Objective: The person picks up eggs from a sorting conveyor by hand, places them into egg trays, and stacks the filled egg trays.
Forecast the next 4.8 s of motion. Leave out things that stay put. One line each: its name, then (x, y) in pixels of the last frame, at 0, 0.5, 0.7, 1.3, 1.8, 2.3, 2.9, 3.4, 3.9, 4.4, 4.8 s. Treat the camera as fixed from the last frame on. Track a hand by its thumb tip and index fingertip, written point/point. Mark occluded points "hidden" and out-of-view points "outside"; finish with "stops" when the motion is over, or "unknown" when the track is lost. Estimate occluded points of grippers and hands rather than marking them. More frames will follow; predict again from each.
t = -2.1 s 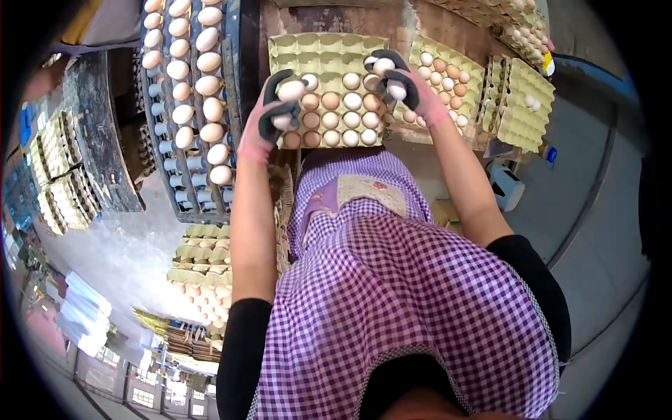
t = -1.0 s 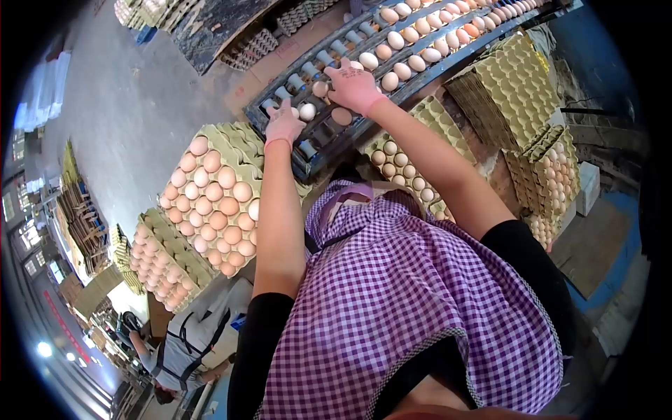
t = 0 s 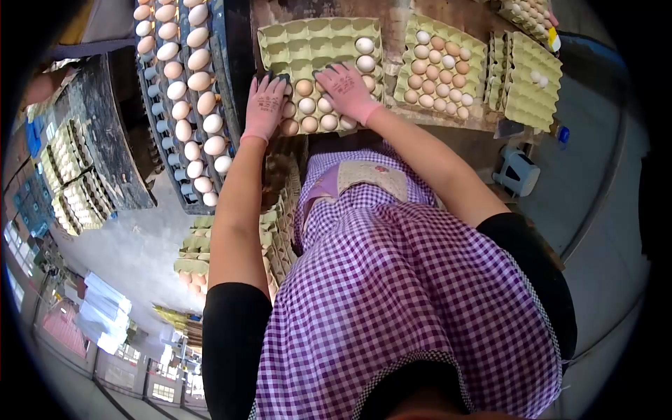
handful of eggs: (289, 92) (295, 92) (287, 107) (316, 111) (166, 164) (169, 157) hidden hidden hidden hidden hidden
handful of eggs: (338, 86) (354, 84) (358, 88) (348, 96) (149, 136) (144, 81) hidden hidden hidden hidden hidden
handful of eggs: hidden hidden hidden hidden hidden hidden (293, 120) (282, 125) (292, 141) (318, 126) (221, 187)
handful of eggs: hidden hidden hidden hidden hidden hidden (314, 107) (319, 117) (401, 107) (350, 119) (217, 166)
left hand: (283, 96)/(281, 78) (306, 93)/(299, 83) (290, 103)/(291, 91) (318, 110)/(313, 101) (167, 163)/(157, 163) (174, 158)/(159, 160) (289, 121)/(289, 102) (285, 126)/(282, 120) (297, 137)/(302, 122) (323, 125)/(319, 119) (229, 188)/(214, 187)
right hand: (325, 92)/(320, 74) (347, 89)/(350, 79) (363, 88)/(360, 78) (347, 108)/(340, 93) (156, 142)/(141, 131) (142, 95)/(135, 74) (320, 112)/(315, 92) (314, 126)/(317, 115) (392, 105)/(383, 91) (349, 133)/(341, 114) (228, 173)/(209, 155)

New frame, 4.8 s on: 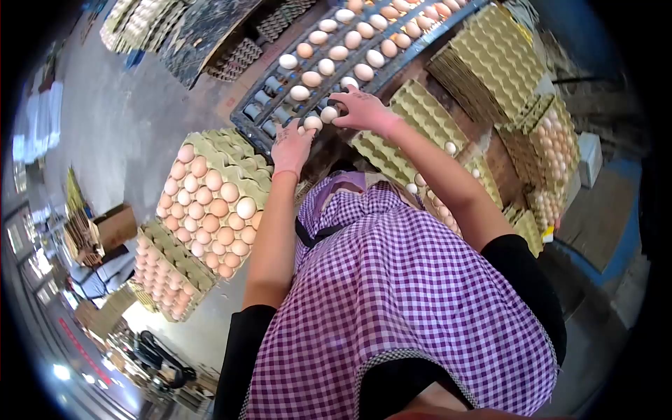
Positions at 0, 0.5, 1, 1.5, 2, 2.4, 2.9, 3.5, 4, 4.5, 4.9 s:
green pulp egg tray: (407, 136) (407, 136) (407, 136) (407, 136) (407, 136) (407, 136) (407, 136) (407, 136) (430, 137) (439, 156) (515, 174)
handful of eggs: (308, 126) (268, 115) hidden hidden hidden hidden hidden hidden hidden hidden hidden
handful of eggs: (334, 111) (290, 97) hidden hidden hidden hidden hidden hidden hidden hidden hidden
pair of white eggs: (416, 185) (416, 185) (416, 185) (416, 185) (421, 177) (400, 158) (296, 102) (273, 96) hidden hidden hidden
trio of white and brown eggs: (444, 157) (444, 157) (444, 157) (444, 157) (448, 154) (462, 149) (351, 83) hidden hidden hidden hidden
left hand: (316, 133)/(298, 120) (284, 113)/(278, 107) (411, 182)/(416, 169) (418, 194)/(422, 184) (425, 187)/(429, 174) (419, 155)/(418, 150) (304, 105)/(286, 89) (263, 88)/(254, 77) (413, 113)/(404, 96) (419, 157)/(411, 135) (487, 176)/(483, 146)
right hand: (338, 123)/(334, 100) (284, 112)/(280, 106) (459, 173)/(462, 170) (442, 172)/(446, 165) (446, 164)/(450, 151) (461, 154)/(465, 144) (356, 92)/(352, 67) (292, 104)/(283, 96) (428, 152)/(432, 137) (423, 196)/(435, 174) (455, 202)/(489, 190)

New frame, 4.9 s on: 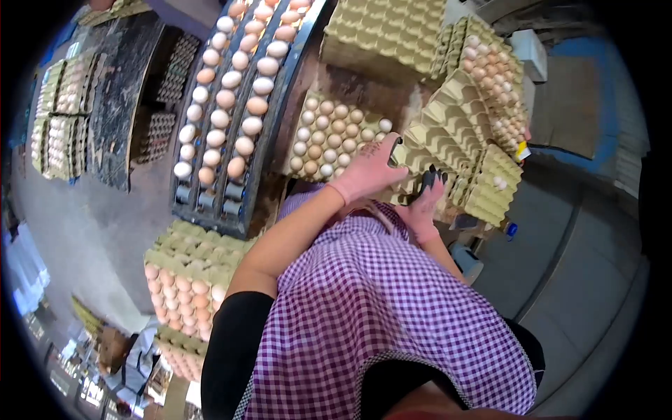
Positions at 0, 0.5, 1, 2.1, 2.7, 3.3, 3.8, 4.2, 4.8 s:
green pulp egg tray: (446, 136) (382, 3) (258, 36) stops
stack of filled egg trays: (192, 286) (192, 286) (192, 286) (223, 323) (225, 302) (238, 323) (271, 326) (302, 285) (289, 152)
left hand: (403, 171)/(391, 133) (272, 106)/(253, 87) (387, 249)/(371, 235) (270, 386)/(259, 382) (291, 345)/(288, 334) (308, 339)/(302, 331) (302, 349)/(298, 339) (281, 321)/(283, 309) (256, 185)/(263, 175)
right hand: (390, 198)/(420, 172) (385, 53)/(391, 15) (386, 40)/(391, 4) (185, 371)/(189, 362) (192, 365)/(197, 355) (198, 372)/(203, 363) (208, 351)/(213, 341) (272, 278)/(276, 270) (285, 104)/(289, 113)

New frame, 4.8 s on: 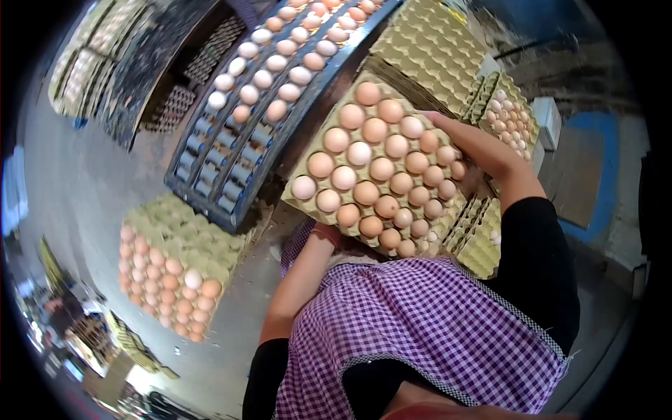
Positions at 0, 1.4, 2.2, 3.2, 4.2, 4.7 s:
stack of filled egg trays: (378, 168) (417, 174) stops
pair of brown eggs: hidden (357, 186) (359, 190) (466, 203) (436, 172) hidden
brown egg: hidden hidden (436, 207) (468, 214) (462, 208) hidden
left hand: (340, 191)/(342, 184) (348, 120)/(357, 101) (358, 198)/(367, 186) (468, 211)/(468, 195) (442, 172)/(442, 162) (499, 262)/(506, 246)
right hand: (393, 123)/(386, 132) (374, 135)/(384, 127) (422, 220)/(423, 203) (466, 217)/(472, 217) (457, 207)/(463, 205) (485, 234)/(485, 228)

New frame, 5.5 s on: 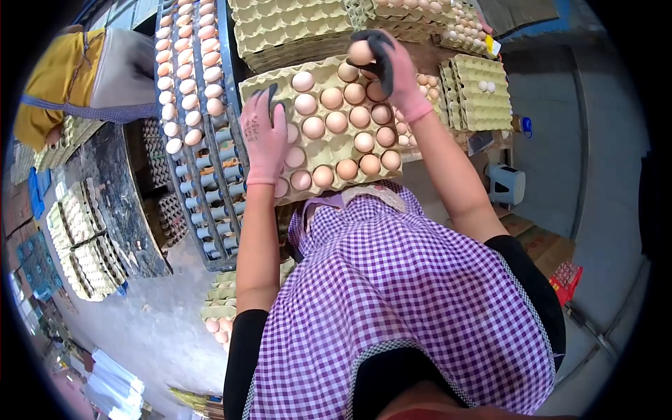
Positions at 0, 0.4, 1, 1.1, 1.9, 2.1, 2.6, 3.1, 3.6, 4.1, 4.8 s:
brown egg: hidden hidden (376, 95) (374, 96) (398, 95) (440, 120) (445, 115) hidden hidden hidden hidden
handful of eggs: hidden hidden hidden hidden hidden hidden hidden (296, 79) (262, 83) (317, 92) (221, 160)
handful of brown eggs: hidden hidden hidden hidden hidden hidden hidden (352, 71) (357, 75) (353, 89) (220, 135)
left hand: (282, 106)/(271, 88) (284, 104)/(270, 86) (283, 106)/(269, 91) (283, 107)/(270, 92) (284, 105)/(272, 90) (286, 104)/(272, 91) (285, 102)/(273, 91) (285, 78)/(274, 56) (256, 79)/(261, 65) (329, 99)/(320, 90) (231, 159)/(214, 166)
right hand: (359, 46)/(347, 43) (314, 81)/(302, 65) (372, 102)/(368, 80) (384, 123)/(381, 99) (410, 97)/(400, 91) (444, 119)/(439, 116) (443, 107)/(447, 108) (359, 58)/(360, 36) (353, 79)/(351, 61) (357, 98)/(349, 84) (219, 140)/(208, 130)

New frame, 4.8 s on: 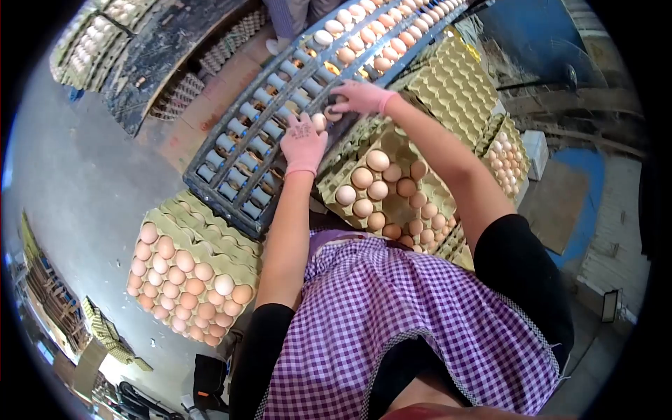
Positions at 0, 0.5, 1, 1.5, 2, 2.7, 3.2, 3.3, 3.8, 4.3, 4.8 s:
handful of eggs: (316, 123) (337, 123) hidden hidden hidden hidden hidden hidden hidden hidden hidden
handful of brown eggs: (336, 107) (366, 96) hidden hidden hidden hidden hidden hidden hidden hidden hidden
brown egg: (418, 169) (418, 169) (428, 167) (504, 222) (512, 206) hidden hidden hidden hidden hidden hidden
handful of pale eggs: hidden hidden hidden hidden hidden (397, 170) (388, 177) (387, 190) (396, 182) (401, 190) (317, 158)
handful of eggs: hidden hidden hidden hidden hidden (464, 209) (462, 194) (443, 184) (427, 185) (459, 202) (363, 148)
left hand: (324, 133)/(304, 119) (343, 135)/(333, 116) (394, 177)/(394, 154) (386, 176)/(369, 143) (348, 172)/(332, 144) (395, 170)/(397, 156) (390, 186)/(392, 163) (396, 189)/(401, 170) (397, 202)/(402, 184) (402, 203)/(402, 188) (321, 163)/(302, 150)
right hand: (335, 111)/(331, 92) (425, 102)/(427, 83) (437, 184)/(439, 175) (513, 224)/(513, 219) (519, 205)/(524, 204) (493, 209)/(501, 195) (461, 190)/(458, 177) (438, 184)/(440, 172) (422, 196)/(433, 177) (452, 211)/(457, 192) (368, 165)/(364, 134)

